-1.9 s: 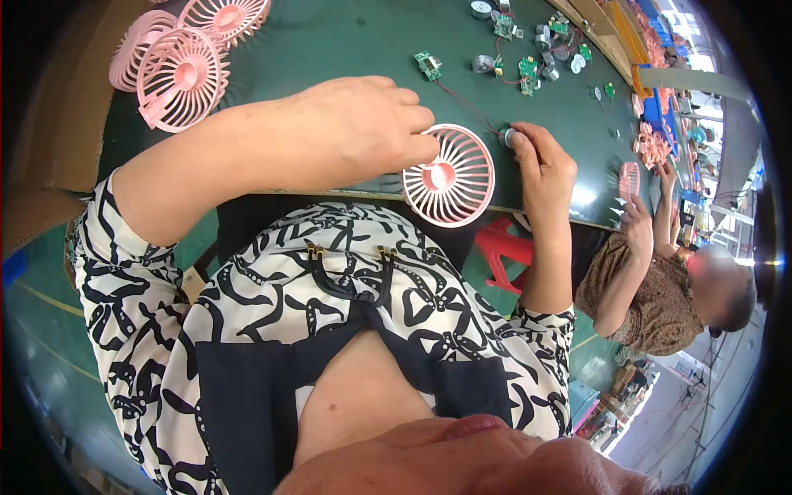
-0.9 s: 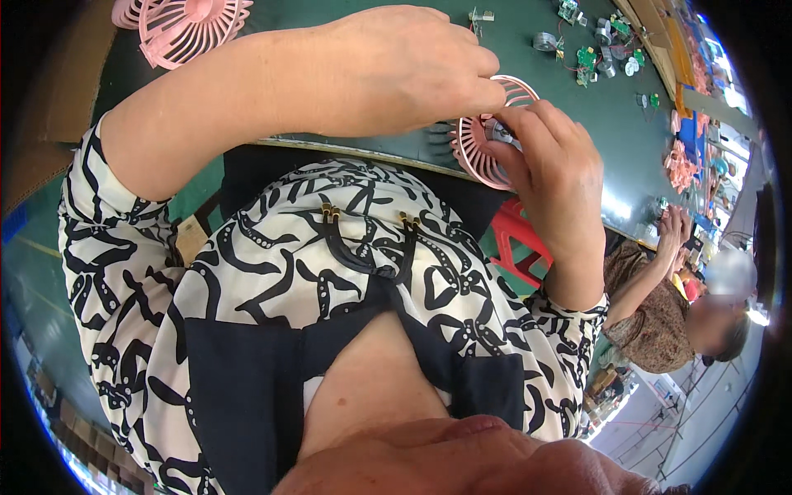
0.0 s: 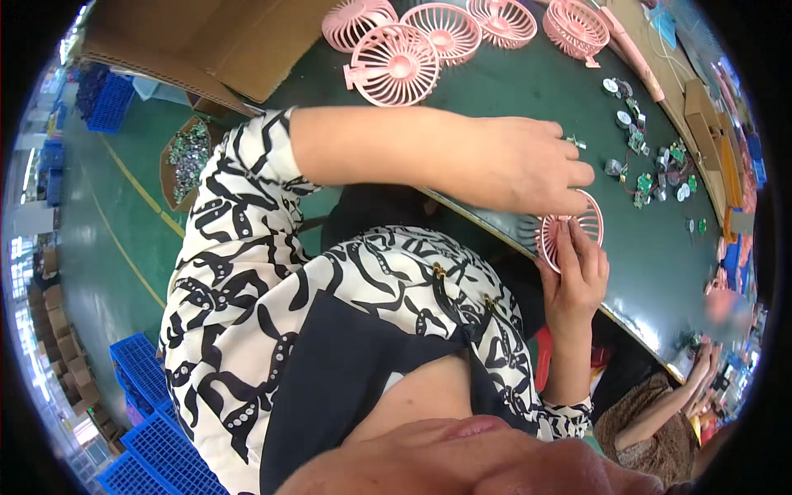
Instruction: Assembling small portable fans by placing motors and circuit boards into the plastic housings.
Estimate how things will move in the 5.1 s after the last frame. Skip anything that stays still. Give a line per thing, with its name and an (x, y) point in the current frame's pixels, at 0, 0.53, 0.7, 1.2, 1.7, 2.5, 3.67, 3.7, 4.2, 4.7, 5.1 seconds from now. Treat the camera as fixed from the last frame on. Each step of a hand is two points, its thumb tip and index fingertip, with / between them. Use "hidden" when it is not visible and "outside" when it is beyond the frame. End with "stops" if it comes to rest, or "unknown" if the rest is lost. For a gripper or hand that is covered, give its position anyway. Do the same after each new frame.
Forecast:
pink fan housing: (569, 230) (680, 288) (685, 294) (691, 301) (691, 301) (691, 301) hidden hidden hidden hidden hidden
pink fan housing: (395, 66) (409, 25) (507, 81) (544, 178) (550, 195) (552, 231) (555, 231) (557, 232) (548, 220) (663, 268) (692, 284)
pink fan housing: (442, 33) (442, 33) (442, 33) (442, 33) (442, 33) (442, 33) (442, 33) (442, 33) (442, 33) (509, 75) (521, 156)
motor with wired circuit board: (691, 225) (691, 225) (691, 225) (693, 229) (625, 282) (552, 233) (550, 224) (552, 226) (545, 224) hidden hidden
left hand: (539, 203)/(554, 193) (391, 53)/(392, 50) (467, 115)/(476, 115) (500, 201)/(527, 166) (486, 195)/(514, 179) (506, 209)/(525, 202) (510, 215)/(526, 208) (513, 217)/(527, 210) (416, 47)/(416, 12) (472, 101)/(484, 93) (467, 184)/(505, 159)
right hand: (537, 258)/(559, 224) (663, 292)/(675, 288) (674, 293)/(682, 291) (682, 219)/(689, 222) (611, 285)/(628, 277) (556, 257)/(557, 225) (537, 269)/(554, 223) (532, 274)/(551, 226) (524, 255)/(536, 223) (643, 277)/(659, 270) (681, 224)/(691, 214)

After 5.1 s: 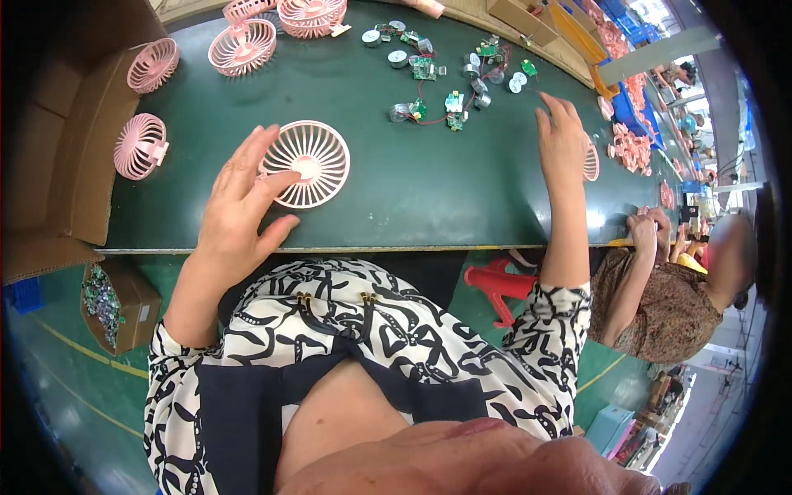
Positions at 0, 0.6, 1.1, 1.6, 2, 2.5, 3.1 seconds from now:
pink fan housing: (306, 163) (333, 194) (336, 204) (342, 227) (333, 229) (330, 229) (343, 222)
motor with wired circuit board: (520, 79) (556, 72) (517, 193) (508, 201) (357, 234) (349, 223) (351, 218)
left hand: (280, 216)/(290, 177) (289, 209)/(297, 191) (286, 213)/(294, 199) (292, 230)/(305, 216) (303, 233)/(308, 215) stops
right hand: (537, 111)/(543, 96) (540, 74)/(556, 75) (506, 195)/(517, 187) (495, 201)/(508, 192) (364, 248)/(355, 221) (361, 238)/(340, 214) (364, 268)/(344, 228)

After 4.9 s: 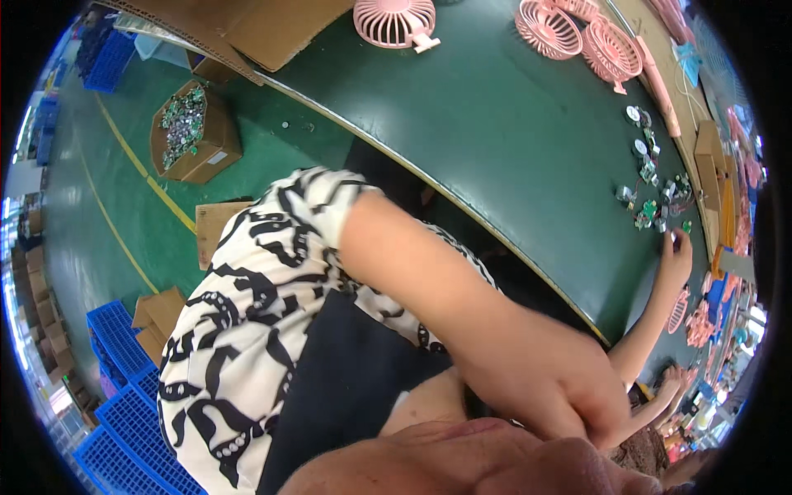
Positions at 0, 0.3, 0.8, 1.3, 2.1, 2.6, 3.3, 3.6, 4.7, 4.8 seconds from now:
pink fan housing: (395, 19) (395, 19) (469, 22) (587, 241) (582, 247) (575, 243) (663, 299) (674, 318) stops
pink fan housing: (548, 28) (548, 28) (548, 28) (548, 28) hidden hidden (535, 48) (548, 153) (551, 212) (545, 222)
motor with wired circuit board: (674, 236) (633, 290) (629, 286) (625, 289) (574, 249) (564, 245) hidden hidden hidden hidden
motor with wired circuit board: hidden hidden hidden hidden hidden hidden hidden hidden (671, 298) (655, 276)
left hand: (548, 442)/(541, 442) (401, 61)/(416, 33) (439, 30)/(472, 11) (517, 201)/(534, 175) (531, 227)/(552, 207) (522, 220)/(543, 200) (494, 56)/(501, 42) (512, 180)/(527, 165) (475, 195)/(519, 178) (475, 199)/(511, 189)
right hand: (667, 233)/(673, 231) (628, 288)/(637, 283) (626, 282)/(634, 281) (617, 283)/(628, 284) (572, 262)/(577, 237) (541, 282)/(569, 240) (643, 301)/(657, 296) (665, 265)/(684, 255) (677, 299)/(675, 300) (643, 277)/(646, 280)

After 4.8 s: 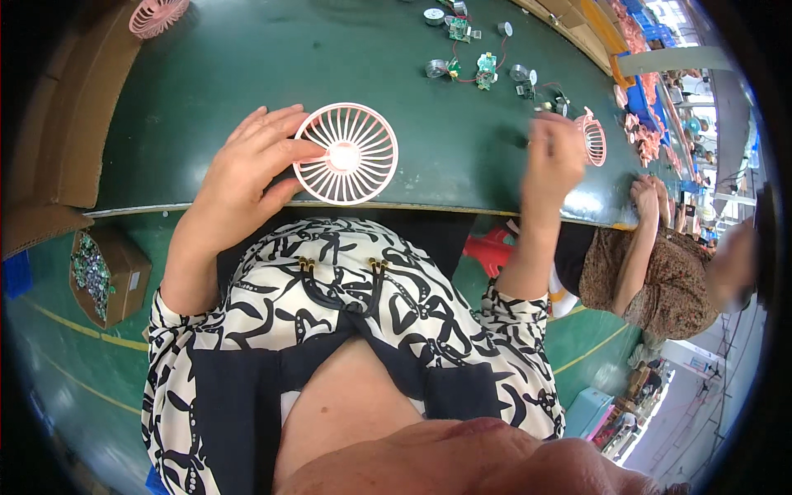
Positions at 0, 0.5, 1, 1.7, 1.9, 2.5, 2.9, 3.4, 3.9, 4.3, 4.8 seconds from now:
pink fan housing: (345, 153) (351, 160) (355, 159) (335, 170) (345, 170) (376, 158) (587, 147) (600, 156) stops
pink fan housing: (158, 15) (158, 15) hidden hidden hidden (158, 8) (298, 76) (306, 114) (360, 165) (380, 189) (376, 182)
motor with wired circuit board: (542, 118) (490, 157) (407, 153) (357, 163) (352, 167) (372, 159) hidden hidden hidden hidden hidden
motor with wired circuit board: hidden (530, 84) (530, 84) (530, 84) (530, 84) (530, 84) (530, 84) (530, 84) (530, 84) (530, 84) (486, 142)
left hand: (292, 178)/(313, 145) (296, 188)/(307, 158) (311, 181)/(319, 155) (305, 193)/(306, 167) (311, 202)/(318, 169) (169, 36)/(169, 12) (298, 115)/(287, 99) (280, 143)/(270, 97) (301, 177)/(316, 155) (325, 192)/(337, 177) (324, 190)/(334, 170)
right hand: (530, 127)/(535, 127) (483, 171)/(498, 148) (407, 167)/(413, 139) (362, 181)/(352, 150) (360, 229)/(346, 171) (368, 209)/(368, 169) (575, 151)/(586, 145) (511, 137)/(520, 131) (501, 83)/(506, 72) (486, 153)/(501, 127) (482, 145)/(489, 134)

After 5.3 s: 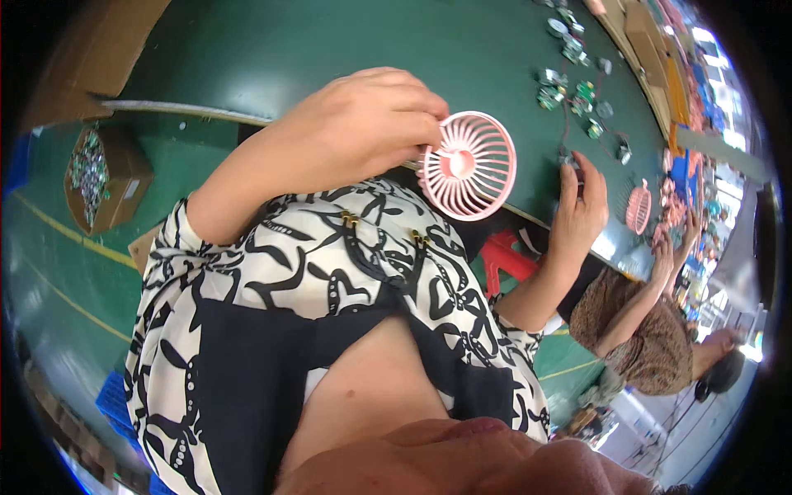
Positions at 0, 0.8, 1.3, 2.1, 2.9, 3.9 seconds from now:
pink fan housing: (468, 166) (457, 166) (460, 156) (574, 171) (647, 173) (647, 173)
pink fan housing: hidden hidden hidden outside outside (487, 123)
motor with wired circuit board: (569, 165) (459, 168) (457, 161) (570, 168) hidden hidden
motor with wired circuit board: (624, 153) (624, 153) (624, 153) (624, 153) (614, 143) (595, 188)
left hand: (407, 155)/(429, 138) (402, 153)/(422, 136) (401, 148)/(419, 133) outside outside (404, 125)/(430, 106)
right hand: (565, 164)/(572, 156) (455, 180)/(459, 151) (442, 196)/(460, 146) (528, 187)/(563, 170) (603, 160)/(615, 146) (587, 181)/(595, 183)

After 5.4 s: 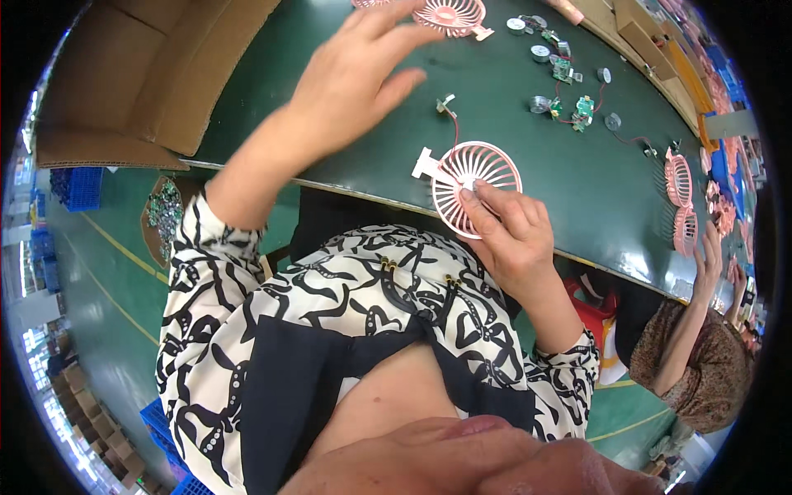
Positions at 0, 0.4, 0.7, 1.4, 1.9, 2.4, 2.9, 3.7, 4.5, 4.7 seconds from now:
pink fan housing: (476, 189) (626, 190) (674, 225) stops
pink fan housing: (450, 15) (439, 38) (429, 103) (424, 110) (450, 151) (470, 177) (466, 178) (493, 170) (659, 181) (659, 181)
pink fan housing: (372, 2) (372, 2) (372, 2) (372, 2) (372, 2) (372, 2) (372, 2) (372, 2) (458, 148) (463, 139)
motor with wired circuit board: (613, 121) (613, 121) (613, 121) (608, 214) (607, 208) (458, 182) (438, 174) (490, 172) hidden hidden
left hand: (411, 76)/(431, 42) (399, 58)/(406, 49) (367, 113)/(384, 114) (393, 163)/(403, 145) (400, 171)/(407, 151) (423, 184)/(437, 164) (420, 184)/(432, 166) (378, 47)/(379, 0) (414, 179)/(425, 151) (413, 167)/(425, 135)
right hand: (469, 235)/(464, 193) (605, 209)/(621, 193) (636, 185)/(652, 170) (596, 214)/(609, 201) (592, 202)/(607, 205) (490, 201)/(487, 170) (466, 188)/(473, 166) (474, 217)/(482, 174) (593, 82)/(597, 63) (591, 78)/(595, 68)

